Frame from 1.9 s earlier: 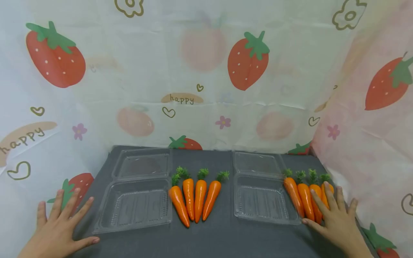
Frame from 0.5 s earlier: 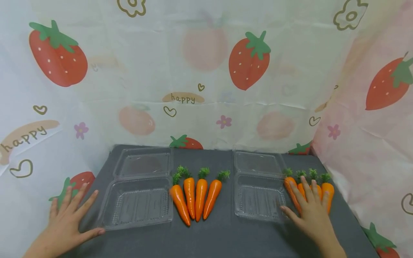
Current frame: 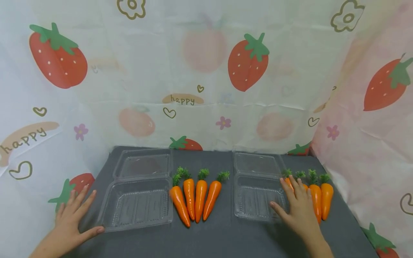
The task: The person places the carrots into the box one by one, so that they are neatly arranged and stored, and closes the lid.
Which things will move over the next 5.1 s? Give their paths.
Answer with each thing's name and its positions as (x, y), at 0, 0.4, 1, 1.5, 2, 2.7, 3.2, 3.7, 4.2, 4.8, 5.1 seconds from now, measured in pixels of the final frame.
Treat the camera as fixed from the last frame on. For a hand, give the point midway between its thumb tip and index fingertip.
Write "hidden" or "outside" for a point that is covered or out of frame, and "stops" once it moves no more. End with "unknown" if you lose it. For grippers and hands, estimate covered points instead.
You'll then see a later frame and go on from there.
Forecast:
left hand: (107, 204) (106, 202) (108, 201) (111, 200) (113, 200) (115, 200) (117, 204) stops
right hand: (268, 187) (260, 185) (245, 182) (231, 181) (215, 180) (208, 183) (211, 182) stops

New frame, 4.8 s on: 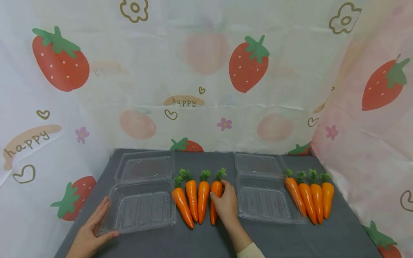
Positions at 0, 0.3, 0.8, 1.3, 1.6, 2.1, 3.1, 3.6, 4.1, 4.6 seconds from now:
orange carrot with green top: (216, 199) (215, 197) (214, 193) (209, 189) (203, 187) (193, 187) (168, 190) (154, 195) (140, 205) (140, 215)
right hand: (214, 182) (213, 180) (210, 177) (204, 174) (197, 174) (186, 175) (161, 180) (147, 187) (135, 198) (134, 207)

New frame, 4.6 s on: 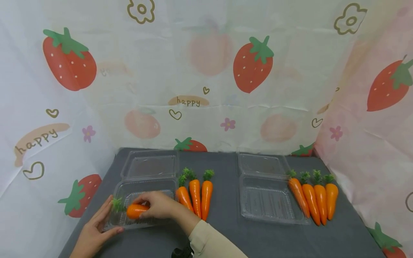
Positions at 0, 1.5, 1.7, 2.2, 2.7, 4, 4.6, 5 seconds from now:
right hand: (139, 205) (140, 208) (141, 204) (146, 198) (163, 192) (194, 182) (206, 179) (206, 181)

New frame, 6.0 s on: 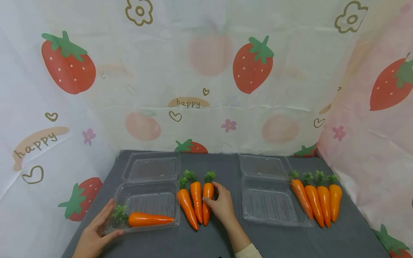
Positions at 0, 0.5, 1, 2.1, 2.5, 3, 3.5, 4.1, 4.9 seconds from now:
orange carrot with green top: (208, 201) (210, 201) (211, 200) (216, 194) (211, 192) (203, 190) (191, 189) (178, 191) (159, 193)
right hand: (206, 185) (207, 185) (208, 185) (210, 181) (205, 180) (197, 178) (186, 179) (174, 182) (155, 186)

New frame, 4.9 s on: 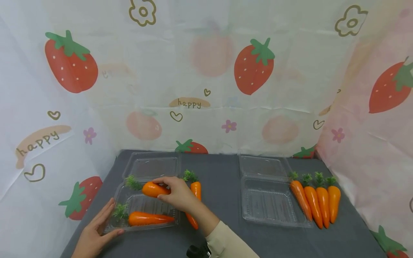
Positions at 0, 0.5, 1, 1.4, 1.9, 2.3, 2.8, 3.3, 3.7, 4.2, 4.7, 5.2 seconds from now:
orange carrot with green top: (160, 192) (153, 196) (150, 198) (148, 200) (149, 204) (150, 207) stops
right hand: (156, 185) (149, 189) (146, 192) (144, 194) (145, 197) (145, 199) (145, 200) (145, 201) (146, 197) (151, 194) (160, 190) (173, 190)

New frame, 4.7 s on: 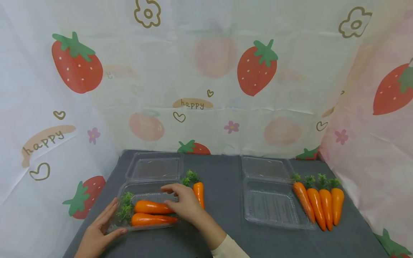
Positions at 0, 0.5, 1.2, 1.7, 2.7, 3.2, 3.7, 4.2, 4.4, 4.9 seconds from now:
orange carrot with green top: (200, 199) (200, 199) (200, 199) (200, 199) (200, 199) (200, 200) (203, 198) (204, 198) (205, 196) (206, 191)
right hand: (163, 191) (176, 190) (188, 187) (196, 185) (197, 189) (197, 189) (198, 190) (200, 189) (202, 187) (203, 182)

